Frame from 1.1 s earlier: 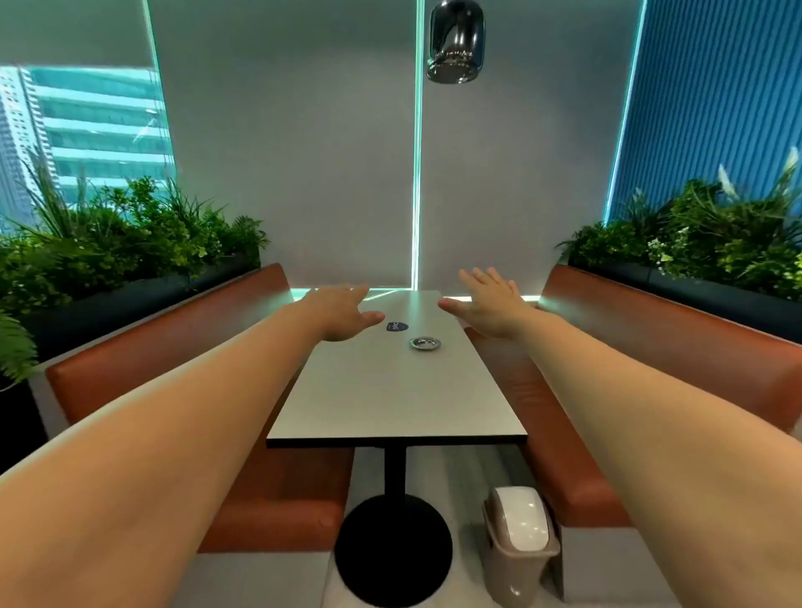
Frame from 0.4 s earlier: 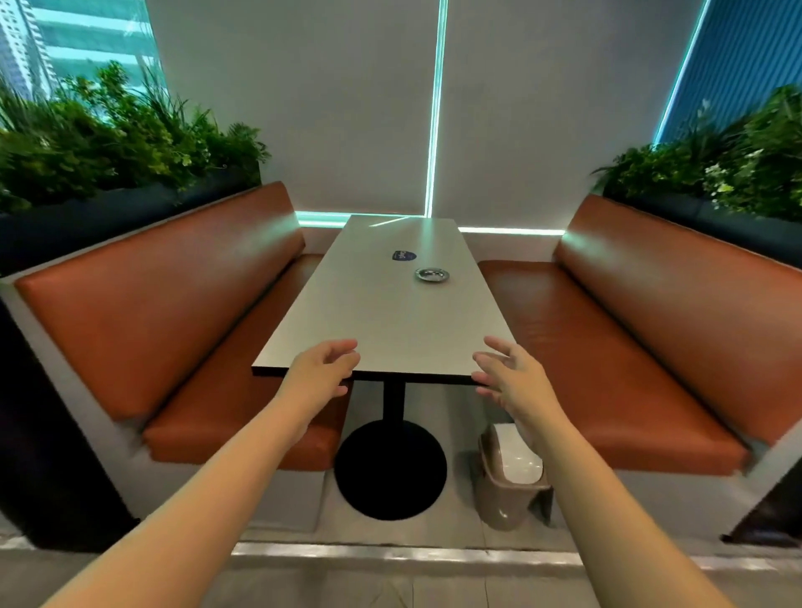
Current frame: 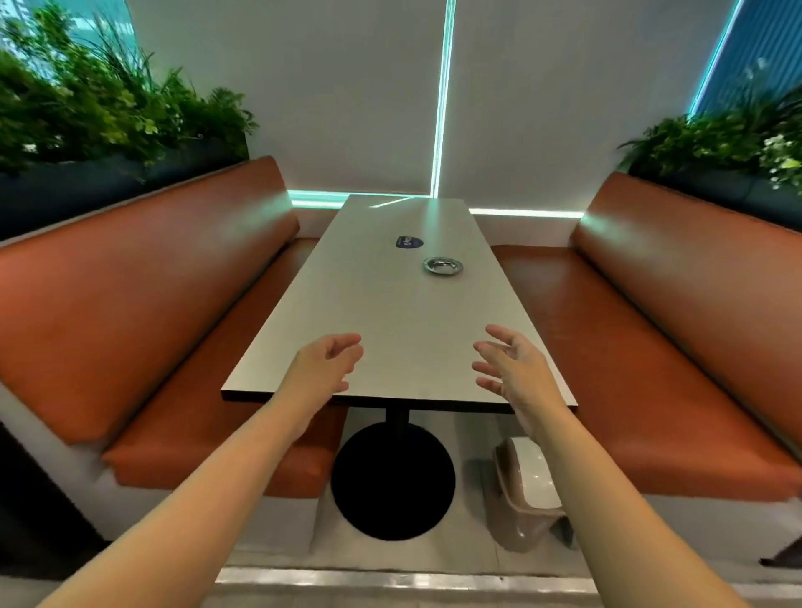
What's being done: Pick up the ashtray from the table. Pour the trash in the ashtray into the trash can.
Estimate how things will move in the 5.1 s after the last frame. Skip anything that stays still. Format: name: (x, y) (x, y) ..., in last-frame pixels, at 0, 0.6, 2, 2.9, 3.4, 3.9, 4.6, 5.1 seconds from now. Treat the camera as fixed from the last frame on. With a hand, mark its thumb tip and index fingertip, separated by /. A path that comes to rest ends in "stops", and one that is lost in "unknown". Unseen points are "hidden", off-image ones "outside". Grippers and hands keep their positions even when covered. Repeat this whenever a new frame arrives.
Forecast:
round metal ashtray: (442, 266) (442, 266) (475, 273) (689, 463) (635, 477) (578, 497) (545, 484) (530, 481)
white trash can swing lid: (534, 473) (534, 473) (534, 473) (534, 473) (534, 473) (534, 473) (537, 445) (537, 442)
clump of white trash scraps: hidden hidden (478, 278) (700, 470) (643, 482) (584, 497) (551, 486) (529, 484)
left hand: (357, 339)/(360, 329) (414, 249)/(416, 251) (453, 268)/(451, 261) (635, 439)/(631, 419) (574, 438)/(570, 432) (541, 458)/(529, 436) (534, 449)/(521, 420) (529, 450)/(520, 420)
right hand: (480, 340)/(483, 324) (469, 262)/(473, 257) (493, 279)/(492, 271) (732, 476)/(741, 471) (661, 489)/(662, 485) (598, 507)/(602, 501) (554, 489)/(560, 486) (545, 484)/(541, 480)

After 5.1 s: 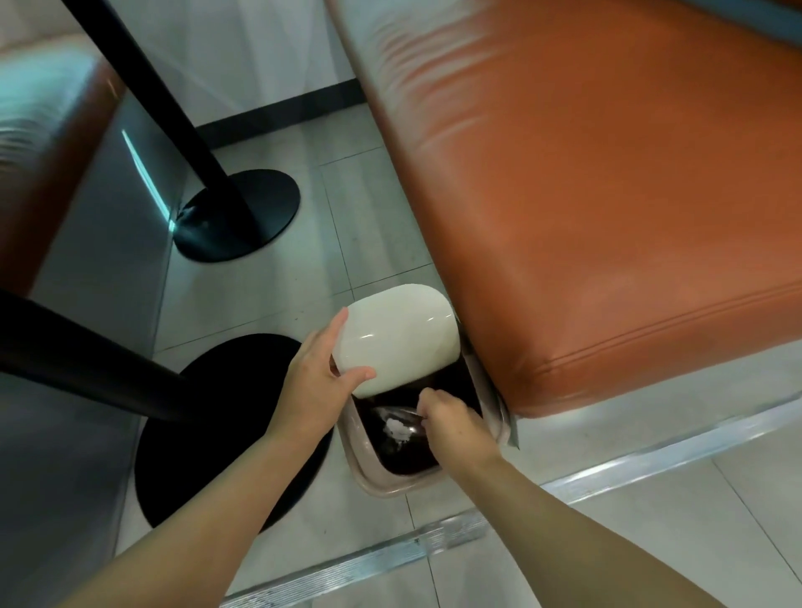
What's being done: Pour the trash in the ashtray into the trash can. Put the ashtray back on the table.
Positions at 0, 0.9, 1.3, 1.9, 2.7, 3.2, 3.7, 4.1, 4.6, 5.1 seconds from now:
round metal ashtray: (401, 421) (425, 418) (414, 436) (421, 415) hidden hidden hidden outside outside outside
white trash can swing lid: (397, 338) (401, 339) (402, 342) (393, 321) (393, 321) hidden hidden hidden hidden hidden
left hand: (371, 371)/(343, 306) (376, 372)/(350, 304) (378, 369)/(350, 304) (357, 380)/(362, 361) unknown
right hand: (433, 418)/(424, 410) (447, 446)/(428, 434) (448, 436)/(438, 430) (483, 397)/(484, 389) unknown

